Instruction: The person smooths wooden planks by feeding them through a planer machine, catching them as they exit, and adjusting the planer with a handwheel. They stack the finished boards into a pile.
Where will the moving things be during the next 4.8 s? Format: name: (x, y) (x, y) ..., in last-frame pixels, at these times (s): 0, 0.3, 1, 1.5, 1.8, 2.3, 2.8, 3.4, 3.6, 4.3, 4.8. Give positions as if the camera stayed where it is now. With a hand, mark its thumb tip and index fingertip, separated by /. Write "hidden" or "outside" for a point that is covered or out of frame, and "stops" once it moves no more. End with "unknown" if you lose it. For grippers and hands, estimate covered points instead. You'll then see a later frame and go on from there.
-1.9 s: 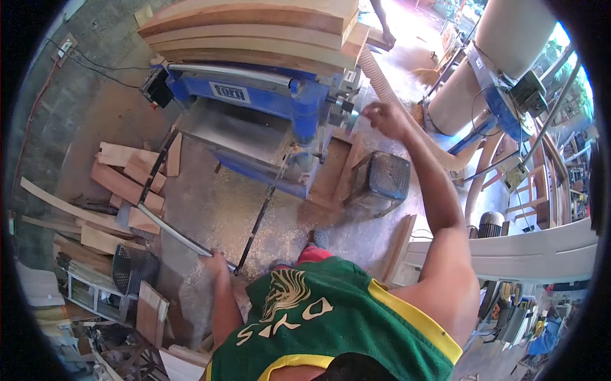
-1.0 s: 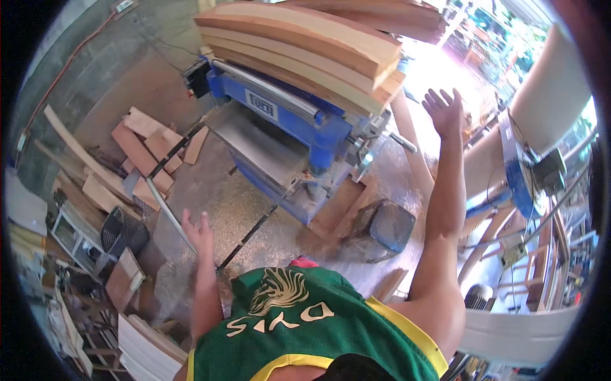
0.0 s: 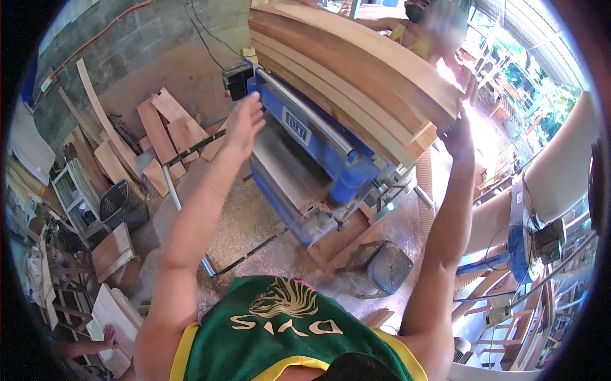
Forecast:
curved pale wooden plank: (368, 50) (363, 50) (230, 118) (144, 162) (168, 224) (200, 211) (223, 198) (231, 193) (235, 189) (244, 182) (254, 178)
left hand: (253, 94)/(252, 97) (298, 104)/(295, 101) (150, 184)/(172, 158) (79, 303)/(84, 296) (111, 308)/(119, 307) (119, 239)/(125, 242) (143, 221)/(149, 226) (150, 214)/(152, 219) (153, 210)/(159, 213) (162, 203)/(166, 207) (168, 200)/(173, 203)
right hand: (458, 109)/(444, 111) (449, 100)/(442, 94) (307, 106)/(257, 106) (192, 112)/(194, 106) (190, 205)/(192, 202) (229, 202)/(243, 206) (227, 240)/(244, 230) stops

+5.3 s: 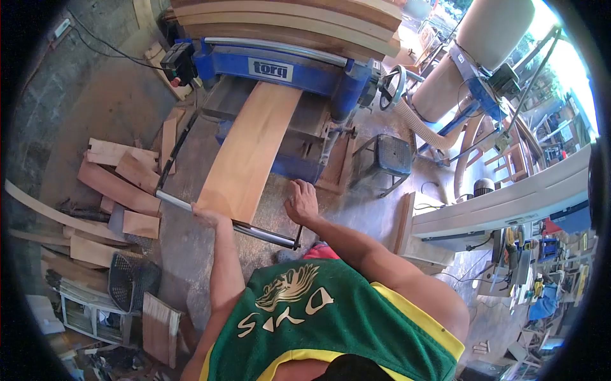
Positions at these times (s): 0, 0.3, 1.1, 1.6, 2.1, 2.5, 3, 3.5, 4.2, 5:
curved plank with two reddish edges: (325, 5) (325, 5) (325, 5) (325, 5) (325, 5) (325, 5) outside outside (328, 42) (222, 233)
left hand: (190, 202)/(197, 201) (197, 200)/(202, 211) (234, 216)/(219, 211) (233, 215)/(220, 211) (233, 216)/(222, 211) (233, 215)/(221, 210) (268, 138)/(249, 138) (392, 2)/(369, 8) (364, 54)/(327, 61) (216, 362)/(213, 355)
right hand: (289, 200)/(294, 181) (291, 201)/(294, 182) (294, 202)/(293, 193) (294, 201)/(291, 193) (292, 202)/(290, 194) (323, 148)/(319, 149) (410, 19)/(400, 23) (420, 107)/(413, 104) (365, 46)/(330, 56) (243, 192)/(236, 189)

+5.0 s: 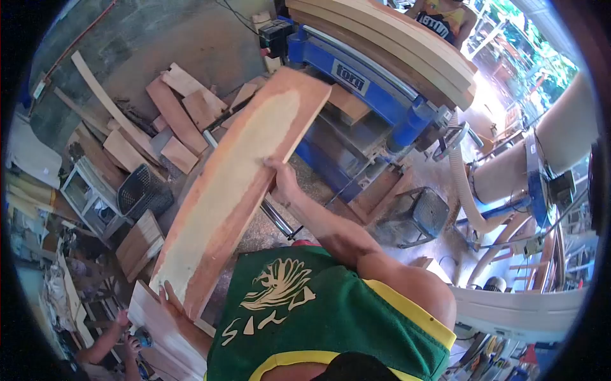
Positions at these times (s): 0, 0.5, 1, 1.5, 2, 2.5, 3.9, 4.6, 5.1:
curved plank with two reddish edges: (234, 186) (255, 180) (272, 168) (278, 161) (286, 157) (291, 149) (311, 133) (318, 130) (342, 120)
left hand: (160, 286)/(164, 282) (174, 236)/(179, 238) (190, 219)/(197, 223) (205, 210)/(204, 217) (211, 204)/(214, 207) (220, 195)/(223, 200) (234, 173)/(232, 179) (242, 165)/(235, 175) (285, 135)/(265, 136)
right hand: (269, 161)/(266, 157) (294, 162)/(288, 161) (328, 188)/(352, 183) (328, 190)/(349, 188) (329, 189)/(349, 187) (330, 189)/(349, 188) (330, 184)/(350, 186) (467, 97)/(476, 99) (453, 77)/(473, 81)

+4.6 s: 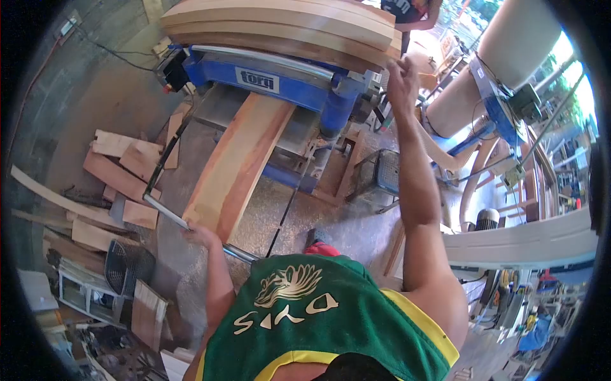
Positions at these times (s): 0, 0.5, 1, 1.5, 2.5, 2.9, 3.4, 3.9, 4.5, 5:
curved plank with two reddish edges: (243, 152) (265, 135) (224, 160) stops
curved plank with dark streak: (282, 15) (306, 10) (316, 17) (248, 85) (191, 227) (202, 246) (209, 243) (211, 235) (214, 226) (217, 217)
left hand: (188, 220)/(188, 229) (209, 181)/(193, 186) (340, 20)/(331, 32) (251, 115)/(242, 119) (201, 349)/(183, 342) (172, 341)/(175, 334) (172, 329)/(179, 327) (171, 324)/(182, 320) (174, 315)/(184, 316) (169, 303)/(180, 302)
right hand: (391, 61)/(402, 57) (367, 40)/(394, 34) (380, 67)/(397, 50) (328, 92)/(306, 105) (205, 211)/(206, 202) (218, 237)/(219, 235) (222, 235)/(227, 230) (265, 223)/(278, 204) (271, 221)/(294, 204) (273, 220)/(294, 203)

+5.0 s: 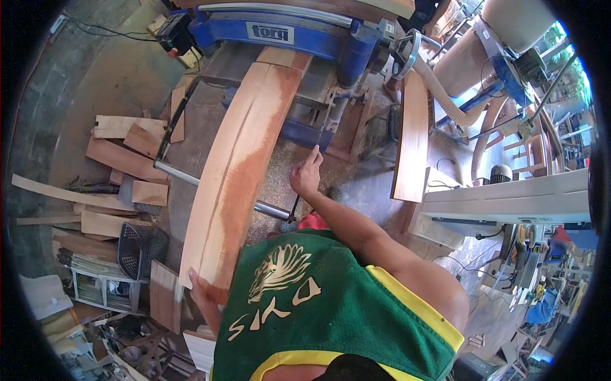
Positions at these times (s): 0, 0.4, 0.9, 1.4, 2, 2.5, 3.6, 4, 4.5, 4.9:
curved plank with dark streak: (237, 171) (238, 164) (241, 153) (245, 145) (248, 139) (251, 133) (256, 119) stops
curved two-tone wooden plank: (382, 5) (382, 5) hidden hidden hidden hidden outside outside outside (396, 6)
left hand: (190, 273)/(201, 272) (190, 263)/(202, 261) (195, 249)/(209, 248) (197, 237)/(211, 240) (201, 223)/(215, 221) (204, 206)/(209, 213) (218, 202)/(206, 221) (247, 179)/(221, 193) (266, 18)/(264, 35) (289, 0)/(294, 1)
right hand: (298, 167)/(320, 147) (298, 166)/(320, 146) (300, 167)/(322, 147) (298, 167)/(321, 146) (299, 165)/(320, 146) (297, 165)/(319, 146) outside/(399, 0) (403, 2)/(395, 3) (435, 22)/(421, 17) (479, 123)/(472, 114)

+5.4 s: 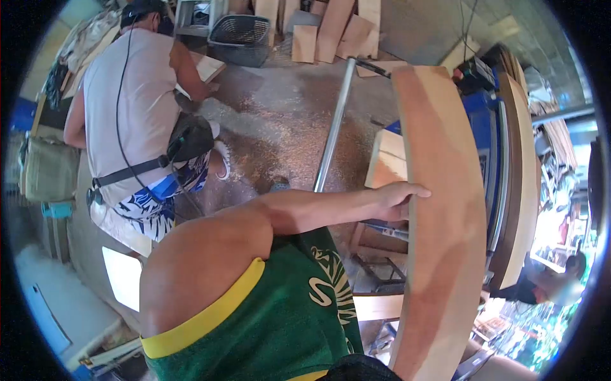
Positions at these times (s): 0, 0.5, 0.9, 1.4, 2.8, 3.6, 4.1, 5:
curved two-tone wooden plank: (444, 210) (392, 188) (384, 182) (375, 172) (372, 166) (366, 145) (357, 141) (378, 150)
left hand: (430, 196)/(437, 194) (355, 155)/(364, 152) (348, 150)/(352, 153) (301, 71)/(287, 66) (230, 117)/(231, 132) (218, 99)/(213, 113) (239, 98)/(237, 105) (266, 112)/(262, 123)
right hand: (419, 350)/(424, 342) (441, 320)/(441, 308) (438, 306)/(435, 295) (432, 294)/(435, 286) (415, 198)/(433, 215) (411, 195)/(426, 207) (388, 215)/(407, 235) (387, 218)/(408, 238)

